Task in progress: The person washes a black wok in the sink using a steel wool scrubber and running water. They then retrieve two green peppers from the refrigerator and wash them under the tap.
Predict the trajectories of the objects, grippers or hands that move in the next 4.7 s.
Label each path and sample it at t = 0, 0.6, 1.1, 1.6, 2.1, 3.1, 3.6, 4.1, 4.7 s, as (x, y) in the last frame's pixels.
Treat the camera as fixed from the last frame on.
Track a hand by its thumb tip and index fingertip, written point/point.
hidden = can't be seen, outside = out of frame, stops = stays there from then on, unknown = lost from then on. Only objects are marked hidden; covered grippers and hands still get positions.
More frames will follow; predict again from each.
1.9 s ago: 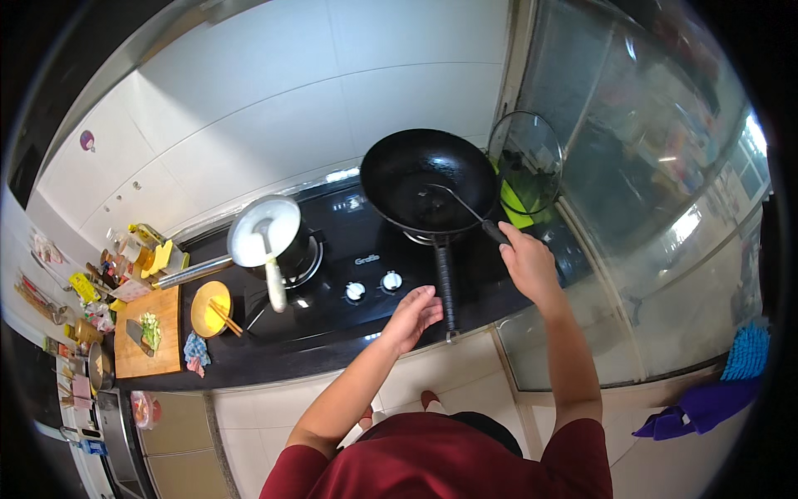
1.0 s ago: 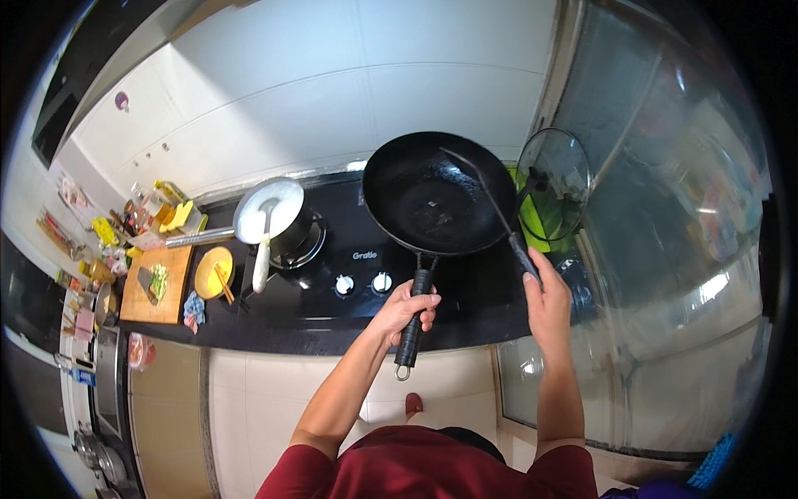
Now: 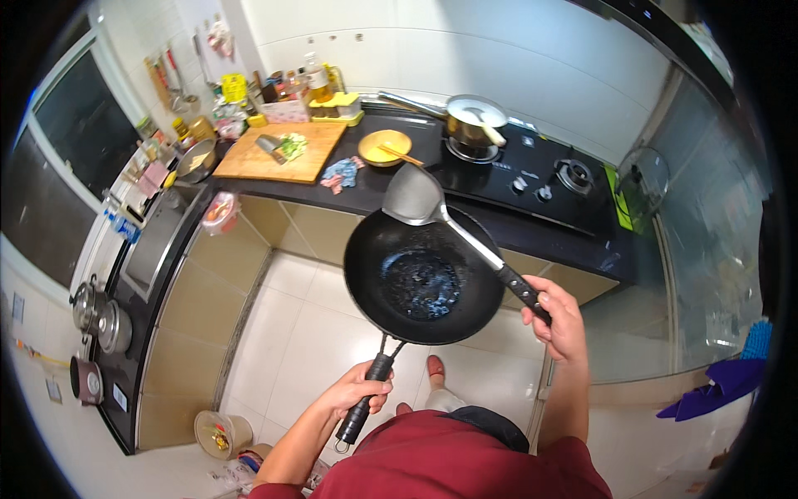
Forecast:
black wok: (424, 274) (218, 245) (160, 236) (143, 218) (135, 222) (134, 239) (138, 239) (136, 243) (136, 245)
metal spatula with black handle: (464, 235) (233, 210) (225, 173) (241, 154) (236, 149) (219, 154) stops
steel wool scrubber: hidden hidden (175, 197) (175, 197) (175, 197) (175, 197) (175, 199) (175, 200) (154, 216)
left hand: (390, 387)/(390, 376) (251, 346)/(251, 340) (191, 311)/(192, 308) (164, 276)/(168, 276) (156, 272)/(158, 272) stops
right hand: (543, 295)/(525, 279) (316, 248)/(296, 230) (258, 200)/(252, 185) (262, 174)/(257, 161) (252, 171)/(248, 162) (155, 210)/(152, 209) (167, 204)/(164, 197) (180, 198)/(179, 194) (162, 219)/(159, 215)

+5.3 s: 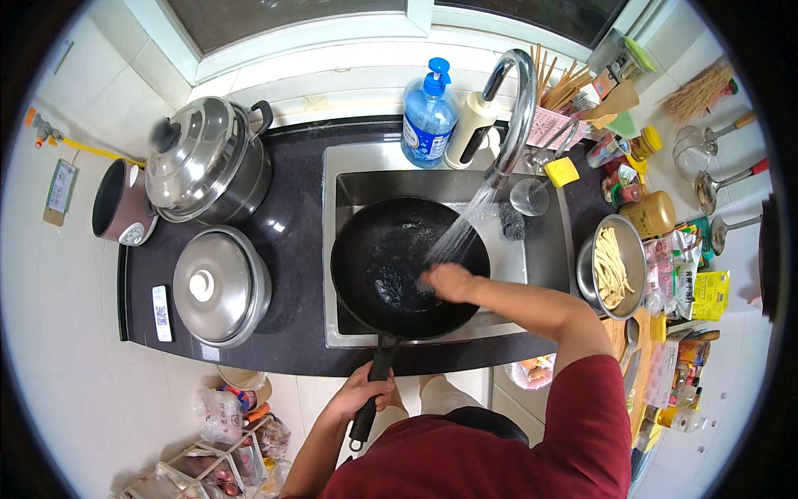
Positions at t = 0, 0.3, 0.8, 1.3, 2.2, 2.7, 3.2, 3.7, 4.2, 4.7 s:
black wok: (410, 268) (409, 268) (409, 269) (409, 268) (410, 268) (411, 261) (393, 251) (405, 255) (406, 268) (406, 268)
steel wool scrubber: (425, 284) (386, 296) (363, 280) (396, 291) (354, 245) (378, 258) (406, 273) (415, 267) (369, 311) (359, 289)
left hand: (392, 387)/(391, 376) (391, 386)/(391, 376) (392, 385)/(390, 377) (392, 386)/(390, 376) (391, 389)/(390, 376) (389, 374)/(386, 361) (365, 379)/(355, 355) (386, 383)/(382, 366) stops
right hand: (434, 286)/(422, 275) (401, 302)/(391, 291) (376, 286)/(370, 277) (406, 292)/(400, 288) (357, 253)/(358, 243) (445, 273)/(439, 269) (418, 257)/(415, 252) (415, 261)/(413, 257) (382, 310)/(373, 305) (372, 294)/(366, 288)

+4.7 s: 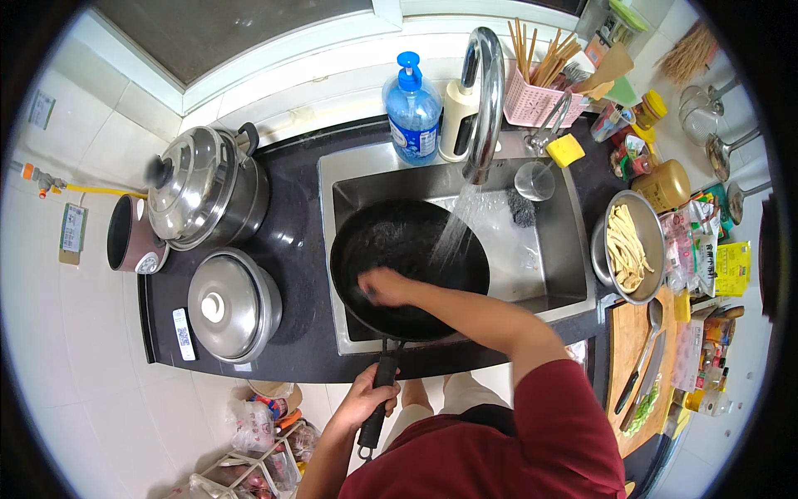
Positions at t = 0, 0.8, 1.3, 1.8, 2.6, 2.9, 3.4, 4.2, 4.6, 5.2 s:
black wok: (409, 269) (407, 269) (409, 267) (409, 269) (406, 269) (409, 269) (409, 270) (405, 256) (375, 243) (434, 250)
steel wool scrubber: (370, 293) (442, 256) (434, 319) (386, 322) (387, 313) (387, 309) (399, 292) (417, 263) (392, 272) (367, 271)
left hand: (396, 391)/(396, 373) (397, 391)/(397, 373) (397, 393)/(397, 374) (397, 392)/(396, 375) (398, 390)/(397, 372) (396, 391)/(396, 373) (397, 389)/(396, 372) (385, 379)/(381, 362) (359, 387)/(344, 357) (407, 383)/(405, 369)
right hand: (384, 297)/(377, 291) (447, 257)/(444, 253) (440, 312)/(432, 307) (395, 315)/(388, 314) (424, 232)/(423, 223) (398, 306)/(387, 304) (406, 260)/(398, 254) (424, 277)/(421, 275) (403, 275)/(398, 270) (383, 278)/(377, 268)

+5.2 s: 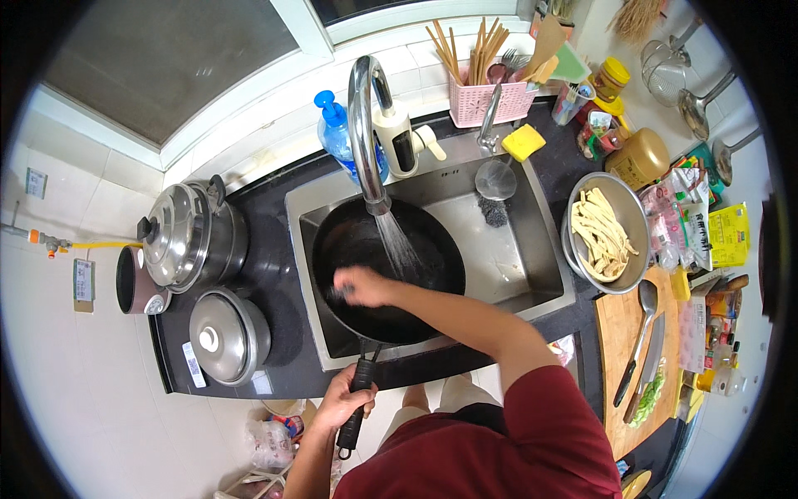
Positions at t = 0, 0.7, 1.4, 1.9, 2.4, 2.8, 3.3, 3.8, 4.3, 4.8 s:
black wok: (388, 269) (393, 273) (368, 267) (377, 274) (370, 276) (370, 278) (346, 265) (314, 268) (332, 282) (326, 291)
steel wool scrubber: (340, 293) (405, 327) (437, 191) (438, 212) (431, 215) (425, 219) (432, 152) (439, 168) (491, 178) hidden
left hand: (374, 394)/(372, 382) (382, 402)/(384, 378) (370, 400)/(370, 373) (377, 404)/(375, 381) (372, 406)/(370, 385) (368, 407)/(369, 382) (368, 405)/(362, 384) (341, 412)/(320, 386) (354, 418)/(332, 393) (355, 428)/(329, 403)
right hand: (356, 297)/(349, 289) (406, 313)/(399, 315) (446, 195)/(446, 182) (436, 208)/(432, 203) (372, 259)/(371, 254) (422, 231)/(414, 225) (437, 149)/(436, 146) (453, 183)/(451, 172) (498, 176)/(503, 169) (475, 171)/(482, 146)

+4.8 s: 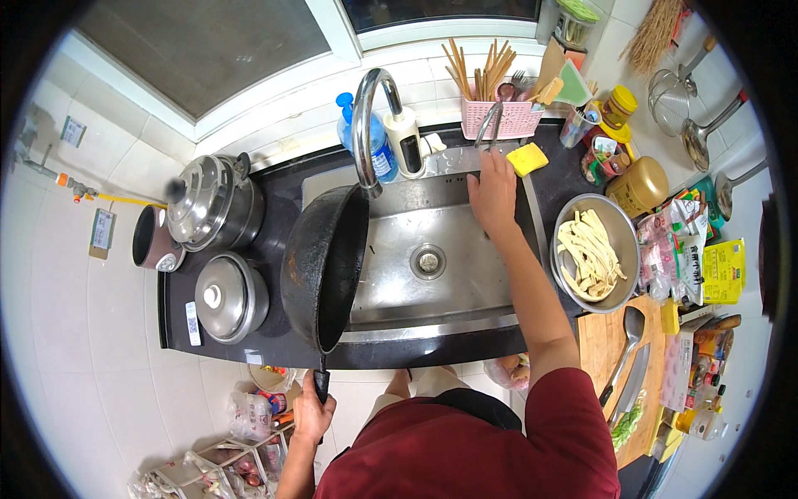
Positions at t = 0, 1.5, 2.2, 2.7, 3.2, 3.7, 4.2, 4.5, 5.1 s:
black wok: (325, 268) (281, 350) outside outside hidden hidden hidden hidden hidden
left hand: (328, 398)/(309, 370) (263, 388)/(263, 369) outside outside outside outside outside outside outside
right hand: (474, 178)/(482, 157) (434, 379)/(455, 366) outside outside outside outside outside outside outside

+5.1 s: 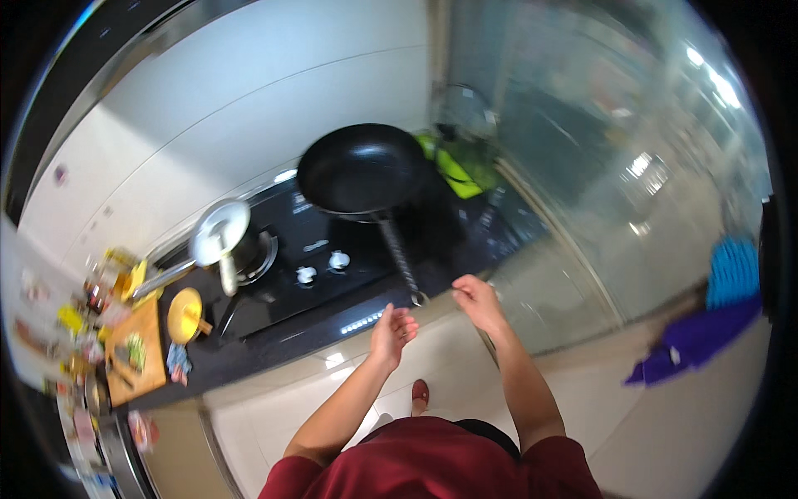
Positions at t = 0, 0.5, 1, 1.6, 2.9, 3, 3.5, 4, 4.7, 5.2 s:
purple towel: (692, 342) (692, 342) (706, 308) (734, 323) (750, 348) (750, 337) (726, 315) (735, 314) stops
left hand: (388, 305)/(407, 312) (486, 369)/(494, 375) (649, 364)/(650, 329) (668, 348)/(669, 331) (676, 366)/(683, 350) (681, 354)/(683, 333) (602, 372)/(596, 365) (664, 274)/(658, 274) (620, 147)/(594, 147) (582, 137)/(561, 135)
right hand: (455, 292)/(456, 286) (612, 363)/(625, 356) (673, 346)/(672, 344) (670, 399)/(679, 390) (702, 364)/(716, 346) (696, 376)/(703, 329) (652, 385)/(653, 373) (674, 326)/(674, 319) (663, 251)/(660, 245) (662, 249)/(663, 243)

